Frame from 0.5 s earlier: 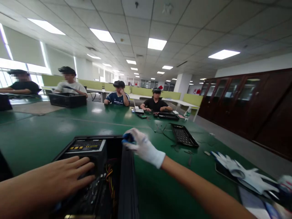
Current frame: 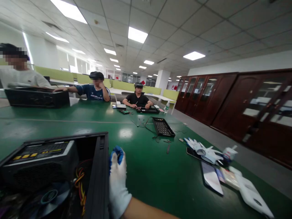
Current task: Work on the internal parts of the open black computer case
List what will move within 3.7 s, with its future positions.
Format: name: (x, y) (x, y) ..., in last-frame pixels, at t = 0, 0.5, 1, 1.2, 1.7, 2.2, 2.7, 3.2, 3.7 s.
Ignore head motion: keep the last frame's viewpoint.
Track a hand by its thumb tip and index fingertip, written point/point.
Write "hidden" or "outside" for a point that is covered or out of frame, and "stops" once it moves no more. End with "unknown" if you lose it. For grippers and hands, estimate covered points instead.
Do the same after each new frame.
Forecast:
open black computer case with yellow-labelled power supply: (57, 179) outside hidden hidden hidden hidden hidden hidden hidden
open black computer case with grey power supply: hidden (84, 98) (84, 98) (84, 98) (84, 98) (88, 120) (73, 155) (60, 191) (77, 170)
right hand: (108, 152)/(110, 144) (89, 151)/(90, 142) (141, 130)/(141, 132) (139, 132)/(141, 130) (137, 136)/(137, 134) (136, 136)/(135, 135) (136, 135)/(136, 132) (80, 178)/(74, 175) (69, 155)/(62, 152)

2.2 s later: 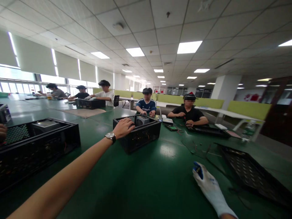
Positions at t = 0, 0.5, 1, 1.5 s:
open black computer case with grey power supply: (138, 132) (122, 170) (107, 210) (123, 191)
left hand: (134, 129)/(134, 126) (139, 179)/(129, 186) outside/(117, 208) outside/(112, 196)
right hand: (195, 174)/(192, 170) (201, 178)/(199, 170) outside/(121, 211) (120, 181)/(116, 172)

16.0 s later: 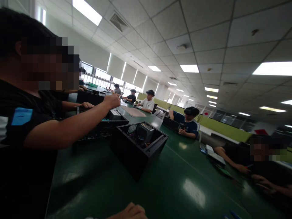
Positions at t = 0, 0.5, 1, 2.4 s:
open black computer case with yellow cables: (171, 125) (171, 125) (171, 125) outside

